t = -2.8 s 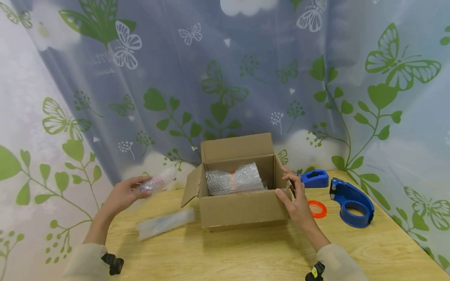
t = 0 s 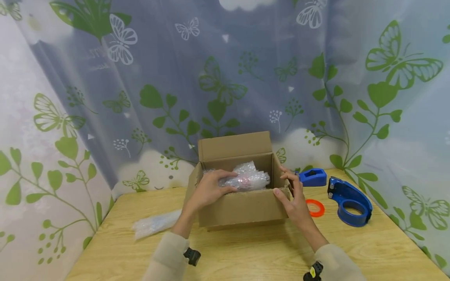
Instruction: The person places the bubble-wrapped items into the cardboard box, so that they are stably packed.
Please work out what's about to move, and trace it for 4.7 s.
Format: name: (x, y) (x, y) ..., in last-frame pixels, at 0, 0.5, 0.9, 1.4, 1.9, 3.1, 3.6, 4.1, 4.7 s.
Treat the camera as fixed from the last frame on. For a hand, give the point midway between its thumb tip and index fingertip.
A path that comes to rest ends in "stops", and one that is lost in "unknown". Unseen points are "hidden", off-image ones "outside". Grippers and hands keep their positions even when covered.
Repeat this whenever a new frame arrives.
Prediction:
long white bubble-wrapped item: (162, 222) (162, 222) (162, 222) (162, 222) (162, 222) (166, 221) (159, 220) (144, 207) (152, 184)
left hand: (237, 180) (237, 182) (237, 181) (227, 172) (184, 178) (170, 218) (161, 217) (145, 205) (152, 183)

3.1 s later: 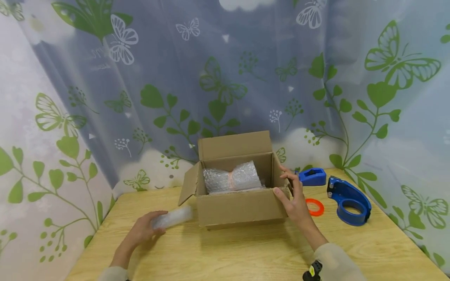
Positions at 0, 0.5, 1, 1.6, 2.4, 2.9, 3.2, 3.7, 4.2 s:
long white bubble-wrapped item: (167, 220) (160, 219) (145, 206) (152, 183) (210, 172) (232, 176) (242, 180) (242, 180) (243, 184)
left hand: (171, 217) (162, 216) (146, 204) (153, 182) (205, 173) (225, 176) (234, 179) stops

